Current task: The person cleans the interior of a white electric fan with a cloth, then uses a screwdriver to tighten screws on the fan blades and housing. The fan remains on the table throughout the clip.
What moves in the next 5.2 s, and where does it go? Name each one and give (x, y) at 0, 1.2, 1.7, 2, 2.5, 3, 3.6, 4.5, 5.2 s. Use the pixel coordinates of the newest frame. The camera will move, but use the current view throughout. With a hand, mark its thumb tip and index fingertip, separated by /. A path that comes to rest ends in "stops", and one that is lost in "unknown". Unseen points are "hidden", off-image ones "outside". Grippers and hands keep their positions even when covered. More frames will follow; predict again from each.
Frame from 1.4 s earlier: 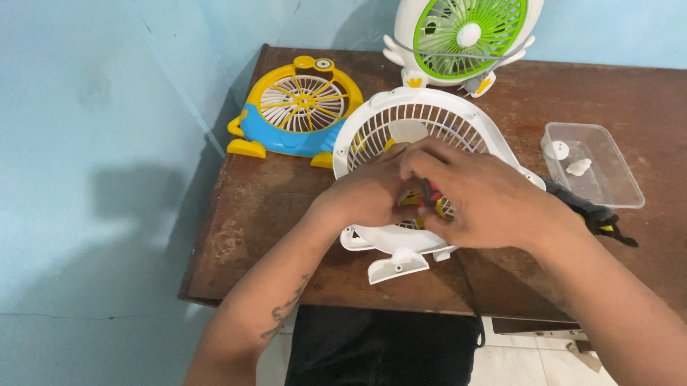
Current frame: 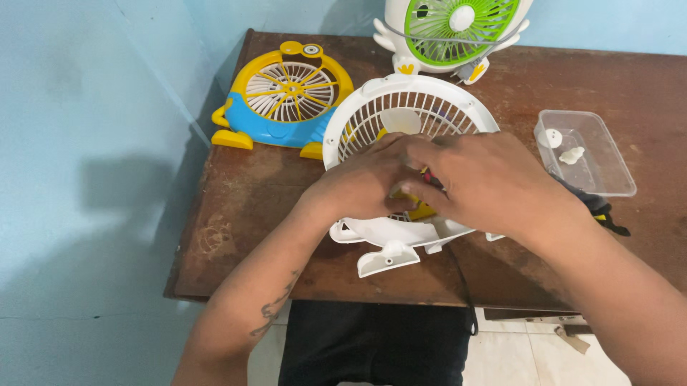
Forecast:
red and black screwdriver: (427, 175) (459, 169) (458, 172) (457, 172) (454, 174) (455, 173) (440, 169) (440, 186) (444, 187)
left hand: (409, 209)/(420, 179) (412, 210)/(424, 189) (413, 208)/(425, 190) (411, 213)/(424, 192) (408, 213)/(430, 195) (415, 212)/(430, 200) (419, 212)/(432, 194) (417, 213)/(431, 198) (415, 213)/(427, 198)
right hand: (419, 192)/(427, 164) (449, 183)/(445, 155) (446, 185)/(451, 162) (448, 188)/(449, 162) (465, 191)/(446, 164) (440, 189)/(467, 170) (427, 179)/(447, 153) (443, 200)/(433, 177) (443, 199)/(432, 171)

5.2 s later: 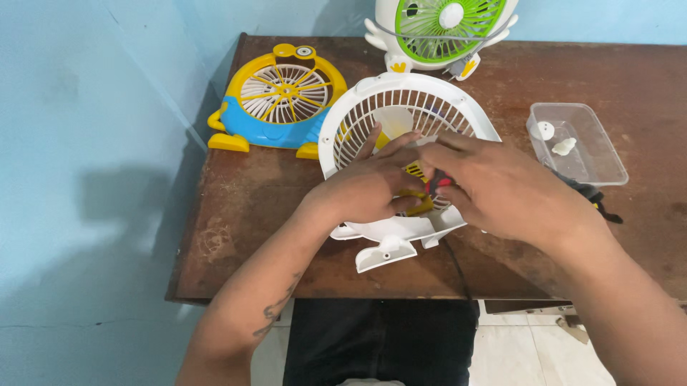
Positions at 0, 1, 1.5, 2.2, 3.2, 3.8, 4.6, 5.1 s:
white fan housing with blades: (411, 163) (411, 164) (415, 163) (425, 152) (410, 157) stops
red and black screwdriver: (438, 183) (444, 174) (442, 164) (476, 169) (440, 164) (431, 186) (438, 176) (441, 171)
left hand: (411, 211)/(423, 195) (407, 205)/(420, 196) (413, 194)/(430, 175) (459, 182)/(506, 152) (423, 154)/(431, 106) (388, 140)/(374, 97) (373, 139)/(352, 94) (390, 163)/(390, 143)
right hand: (438, 195)/(426, 168) (412, 196)/(427, 171) (420, 194)/(435, 178) (437, 194)/(434, 158) (458, 175)/(443, 119) (437, 203)/(413, 171) (432, 195)/(434, 171) (448, 187)/(433, 161)

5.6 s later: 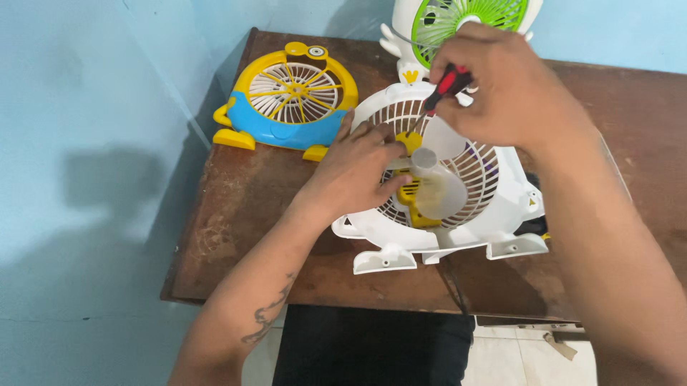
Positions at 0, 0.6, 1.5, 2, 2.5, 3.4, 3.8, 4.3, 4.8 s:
white fan housing with blades: (429, 174) (431, 174) (437, 187) (434, 187) (436, 187) (442, 183) (437, 185) stops
red and black screwdriver: (442, 90) (433, 89) (435, 93) (438, 103) (438, 113) (421, 107) (427, 123) (427, 119) (431, 112)
left hand: (407, 183)/(401, 155) (393, 182)/(397, 154) (380, 201)/(409, 166) (380, 202)/(408, 166) (383, 203)/(402, 169) (385, 209)/(409, 157) (393, 204)/(418, 154) (390, 207)/(418, 159) (389, 206)/(416, 160)
right hand: (445, 105)/(444, 82) (429, 105)/(427, 84) (430, 113)/(429, 89) (437, 121)/(434, 99) (439, 129)/(435, 109) (425, 117)/(414, 107) (416, 111)/(443, 101) (416, 106)/(441, 84) (414, 117)/(425, 92)

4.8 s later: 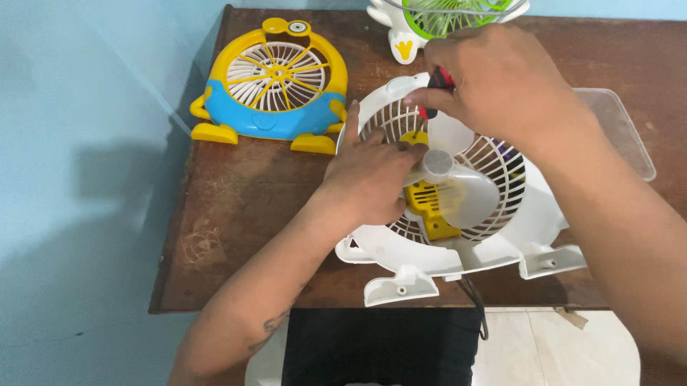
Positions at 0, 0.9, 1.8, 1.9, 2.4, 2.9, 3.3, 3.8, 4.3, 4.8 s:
red and black screwdriver: (435, 94) (435, 94) (439, 102) (438, 93) (441, 93) (500, 47) (491, 142) (454, 155) (469, 139) (460, 141)
left hand: (392, 203)/(419, 149) (400, 210)/(420, 144) (410, 218)/(422, 146) (411, 218)/(421, 146) (410, 217)/(420, 147) (409, 220)/(422, 119) (404, 197)/(419, 158) (414, 195)/(419, 158) (419, 189)/(418, 154) (405, 185)/(416, 144)
right hand: (416, 102)/(427, 70) (441, 113)/(425, 79) (435, 88)/(463, 75) (430, 113)/(426, 79) (428, 95)/(439, 59) (496, 45)/(505, 22) (493, 151)/(491, 120) (458, 165)/(458, 142) (452, 157)/(472, 121) (460, 159)/(465, 124)

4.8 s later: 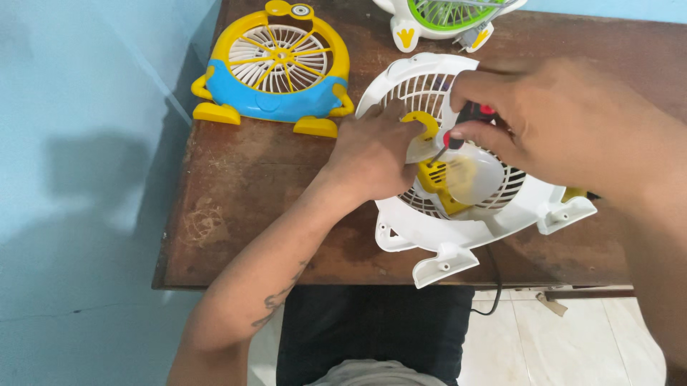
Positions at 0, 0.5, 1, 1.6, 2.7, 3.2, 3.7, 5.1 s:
red and black screwdriver: (464, 125) (454, 137) (441, 150) (460, 126) (461, 125) (467, 133) (463, 119) (445, 135)
left hand: (406, 171)/(418, 131) (413, 165)/(406, 139) (412, 167)/(401, 141) (435, 168)/(448, 120) (464, 162)/(461, 124) (449, 154)/(454, 93) (445, 152)/(440, 93) (460, 162)/(444, 102)
right hand: (464, 142)/(469, 110) (450, 156)/(444, 118) (442, 160)/(434, 132) (450, 136)/(464, 100) (456, 139)/(462, 116) (477, 151)/(456, 121) (464, 136)/(458, 96) (435, 140)/(471, 113)

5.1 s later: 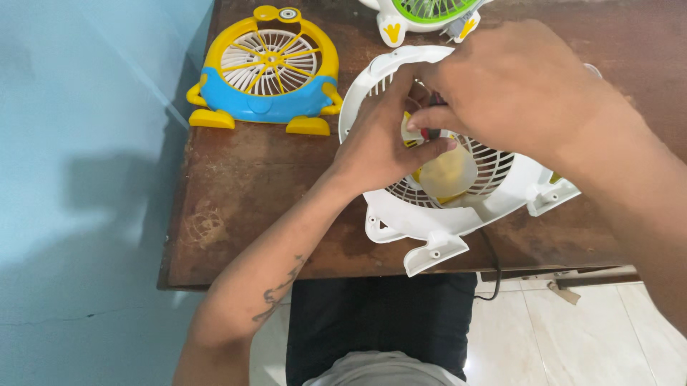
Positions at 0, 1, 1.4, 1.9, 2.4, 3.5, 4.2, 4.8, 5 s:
red and black screwdriver: (434, 120) (450, 110) (442, 112) (433, 107) (433, 106) (453, 101) (439, 122) (438, 122) (436, 127)
left hand: (451, 147)/(431, 87) (447, 153)/(432, 81) (440, 161)/(434, 97) (423, 149)/(430, 85) (417, 152)/(438, 117) (426, 149)/(433, 101) (431, 159)/(435, 105) (422, 148)/(437, 105) (436, 161)/(442, 118)
right hand: (424, 126)/(459, 96) (444, 127)/(447, 81) (439, 135)/(435, 96) (424, 143)/(423, 107) (411, 145)/(433, 122) (433, 136)/(442, 56) (433, 129)/(466, 110) (425, 143)/(418, 110) (418, 128)/(453, 115)

